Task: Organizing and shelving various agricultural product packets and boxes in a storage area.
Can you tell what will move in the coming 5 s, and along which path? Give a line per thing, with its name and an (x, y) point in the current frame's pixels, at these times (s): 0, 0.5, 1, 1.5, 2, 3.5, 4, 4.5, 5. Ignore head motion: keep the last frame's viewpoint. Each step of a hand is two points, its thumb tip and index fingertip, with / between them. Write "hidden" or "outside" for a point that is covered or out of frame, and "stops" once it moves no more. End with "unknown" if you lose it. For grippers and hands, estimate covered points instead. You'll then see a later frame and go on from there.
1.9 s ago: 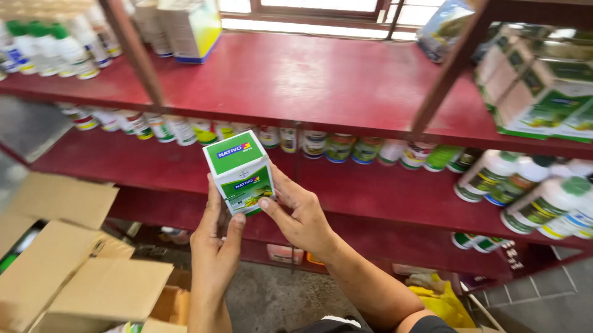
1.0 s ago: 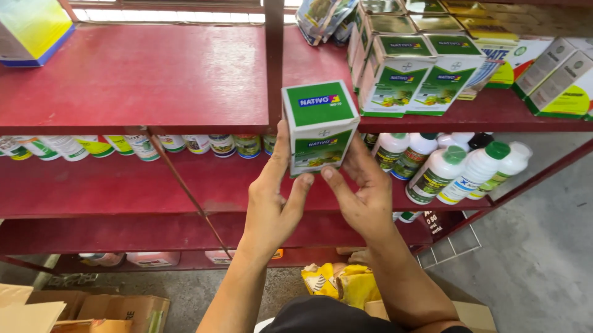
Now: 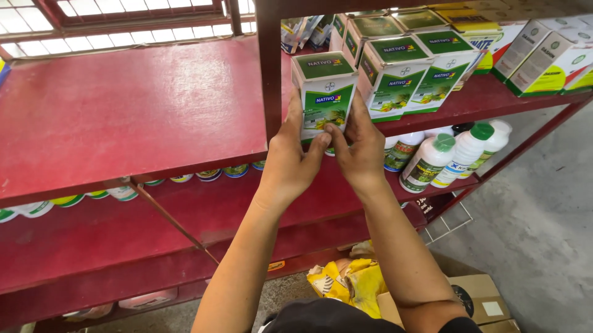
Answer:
green and white Nativo box: (325, 95) (327, 80) (328, 65) (325, 67) (331, 59) hidden hidden hidden hidden
left hand: (325, 135)/(294, 82) (339, 150)/(303, 96) (335, 119)/(305, 81) (342, 131)/(304, 85) (341, 113)/(302, 73) (243, 211)/(220, 197) outside outside outside
right hand: (330, 126)/(351, 84) (328, 138)/(342, 103) (327, 124)/(341, 88) (322, 131)/(335, 93) (320, 126)/(332, 89) (256, 211)/(248, 183) outside outside outside

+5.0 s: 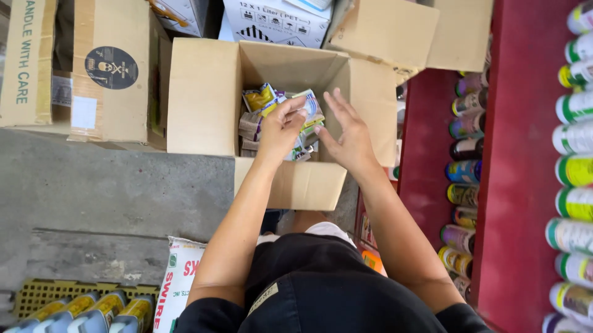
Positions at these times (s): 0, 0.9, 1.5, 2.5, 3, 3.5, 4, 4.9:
yellow and white Binnate box: (309, 108) (319, 88) (312, 85) (296, 88) (278, 86) (290, 94) (307, 119) (373, 162)
left hand: (304, 113)/(304, 98) (318, 98)/(319, 97) (309, 96)/(310, 99) (303, 110)/(288, 69) (286, 117)/(294, 65) (288, 125)/(271, 68) (295, 143)/(282, 86) (341, 181)/(336, 129)
right hand: (317, 128)/(326, 91) (320, 94)/(325, 85) (320, 93)/(327, 87) (302, 104)/(310, 79) (297, 98)/(302, 86) (295, 80)/(294, 66) (335, 146)/(321, 77) (367, 222)/(423, 132)

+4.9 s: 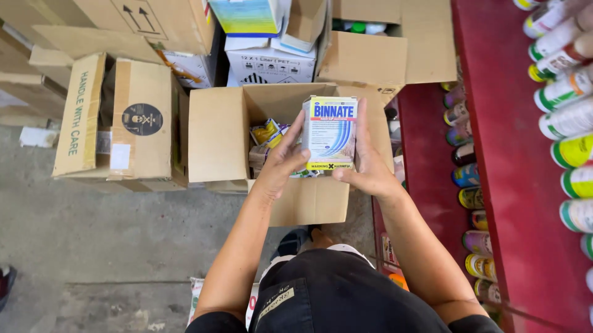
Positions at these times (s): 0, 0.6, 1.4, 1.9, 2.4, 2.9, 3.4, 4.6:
yellow and white Binnate box: (331, 132) (413, 173) outside outside outside outside hidden hidden
left hand: (309, 154)/(302, 115) (373, 190)/(378, 135) (521, 317)/(583, 267) outside outside outside unknown
right hand: (329, 176)/(364, 102) (481, 223)/(456, 141) outside outside outside outside unknown

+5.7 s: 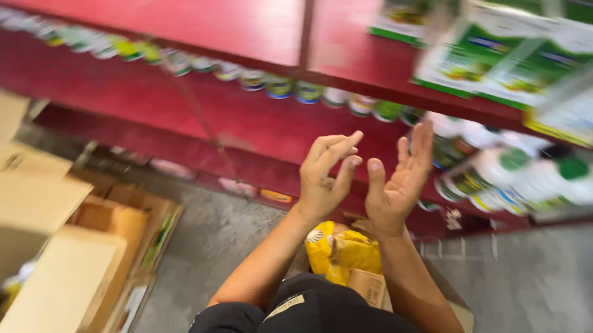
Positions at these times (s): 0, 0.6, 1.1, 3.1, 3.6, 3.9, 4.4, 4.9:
small empty open-top carton: hidden outside hidden outside outside outside (38, 117) (126, 98)
left hand: (354, 154)/(355, 130) (144, 174)/(121, 165) outside unknown
right hand: (372, 160)/(427, 134) (169, 174)/(197, 127) (23, 233)/outside outside outside outside (56, 163)/(58, 130) (116, 133)/(127, 105)

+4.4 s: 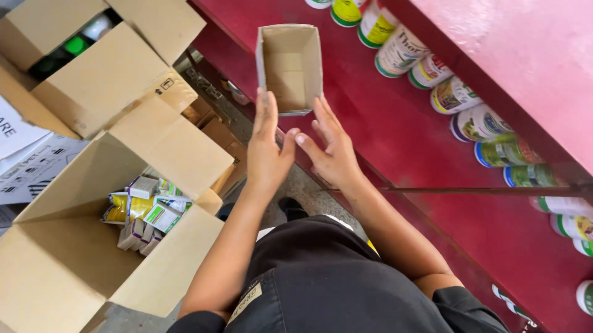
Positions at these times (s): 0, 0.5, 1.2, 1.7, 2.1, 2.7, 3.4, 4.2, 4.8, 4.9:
small empty open-top carton: (290, 68) (344, 69) (370, 91) stops
small flat white box with green and pink stripes: hidden hidden hidden hidden (172, 202) (171, 188) (160, 191) (330, 162) (444, 91) (448, 87)
left hand: (293, 131)/(266, 90) (336, 108)/(325, 71) (283, 127)/(263, 92) (168, 212)/(134, 198) (167, 213)/(151, 201) (174, 200)/(172, 193) (159, 220)/(148, 208) (287, 147)/(283, 132) (414, 157)/(419, 96) (422, 153)/(428, 89)
right hand: (298, 137)/(314, 99) (338, 116)/(361, 88) (287, 134)/(305, 88) (170, 217)/(153, 184) (169, 212)/(167, 188) (182, 199)/(176, 182) (183, 199)/(182, 176) (348, 218)/(362, 156) (447, 143)/(506, 94) (451, 138)/(508, 87)

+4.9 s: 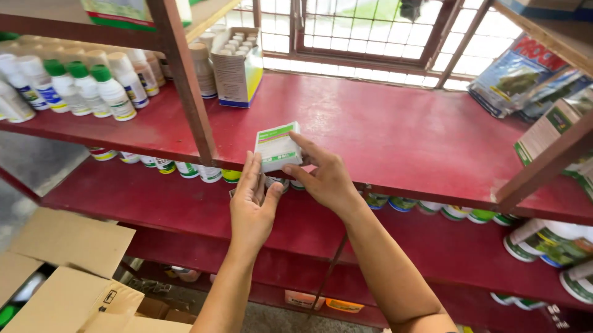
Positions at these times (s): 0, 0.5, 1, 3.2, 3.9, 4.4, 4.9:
small flat white box with green and pink stripes: (279, 146) (273, 140) (278, 140) (400, 125) (412, 134) (487, 163) (514, 171)
left hand: (280, 185)/(259, 152) (286, 187)/(265, 147) (289, 183)/(272, 148) (414, 160)/(400, 139) (409, 173)/(401, 142) (425, 187)/(453, 156) (444, 188)/(480, 155)
right hand: (288, 168)/(293, 131) (286, 158)/(286, 145) (294, 156)/(293, 145) (427, 152)/(421, 147) (420, 174)/(419, 150) (495, 183)/(507, 165) (521, 191)/(527, 176)

